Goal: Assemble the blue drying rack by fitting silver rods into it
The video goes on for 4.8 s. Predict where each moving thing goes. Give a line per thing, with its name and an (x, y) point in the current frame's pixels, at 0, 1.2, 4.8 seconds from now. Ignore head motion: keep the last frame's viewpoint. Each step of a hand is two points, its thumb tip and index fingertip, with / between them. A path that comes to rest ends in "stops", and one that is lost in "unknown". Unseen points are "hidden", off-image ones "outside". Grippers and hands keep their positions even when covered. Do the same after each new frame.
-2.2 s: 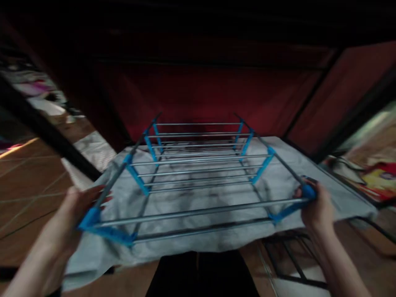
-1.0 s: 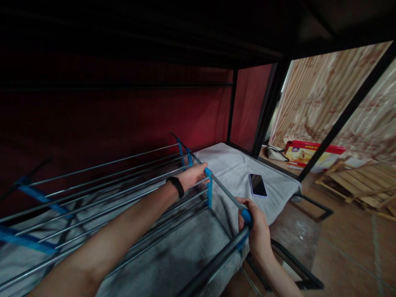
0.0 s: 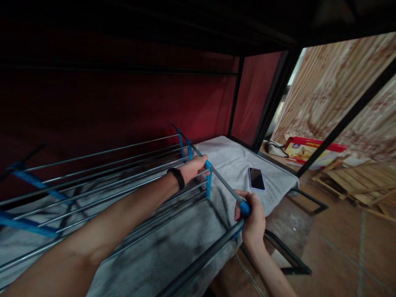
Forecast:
blue and silver drying rack: (133, 205) (125, 212) (123, 212)

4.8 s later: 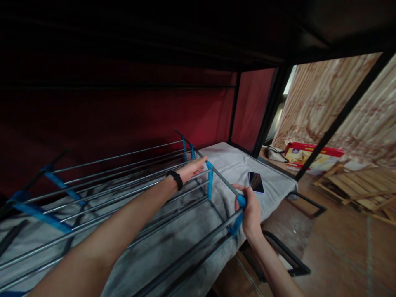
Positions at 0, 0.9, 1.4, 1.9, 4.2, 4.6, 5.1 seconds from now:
blue and silver drying rack: (139, 202) (141, 203) (143, 200) (145, 196) (142, 199) (144, 208) (146, 207)
left hand: (211, 157)/(207, 168) (211, 159)/(207, 168) (184, 215)/(189, 205) (191, 206)/(193, 205) (192, 204)/(194, 206) (174, 219)/(172, 217) (166, 223)/(163, 226)

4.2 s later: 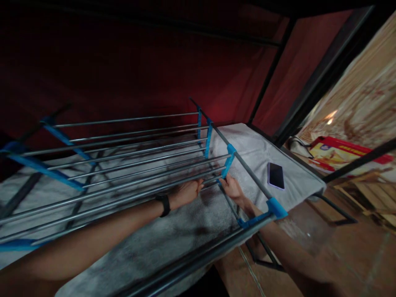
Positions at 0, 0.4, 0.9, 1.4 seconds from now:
blue and silver drying rack: (152, 172) (153, 181) stops
left hand: (205, 186)/(206, 188) (184, 198)/(182, 194) (175, 200)/(172, 202) (174, 201)/(171, 201)

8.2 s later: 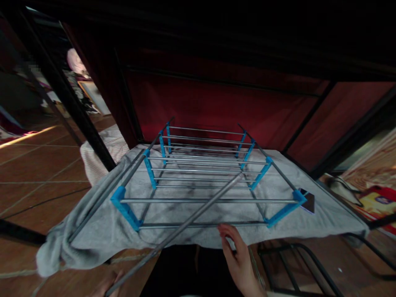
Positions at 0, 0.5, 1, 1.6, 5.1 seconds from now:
silver rod: hidden (210, 249) (225, 240) (211, 220) (238, 238)
right hand: (225, 242)/(221, 229) (247, 235)/(244, 230) (262, 237)/(261, 236) (245, 218)/(245, 217) (282, 232)/(280, 229)

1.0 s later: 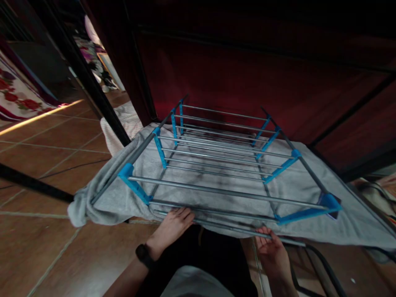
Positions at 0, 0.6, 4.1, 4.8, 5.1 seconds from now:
silver rod: (229, 228) (217, 207) (242, 227) (217, 214) (217, 216)
left hand: (190, 222)/(191, 222) (180, 200)/(186, 198) (133, 191)/(136, 188) (156, 200)/(158, 202) (131, 207)/(129, 207)
right hand: (269, 232)/(268, 231) (254, 212)/(253, 210) (292, 231)/(291, 228) (262, 220)/(263, 217) (262, 220)/(263, 217)

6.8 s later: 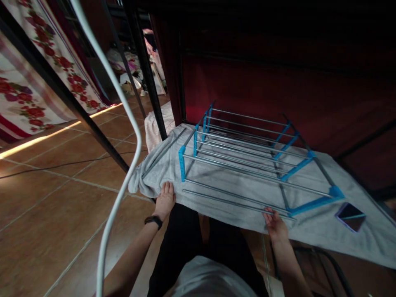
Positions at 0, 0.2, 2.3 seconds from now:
silver rod: (233, 204) (235, 203) (227, 196)
left hand: (174, 194)/(174, 183) (178, 196)/(180, 186) (193, 186)/(188, 186)
right hand: (274, 211)/(274, 213) (274, 211)/(275, 213) (283, 212)/(283, 213)

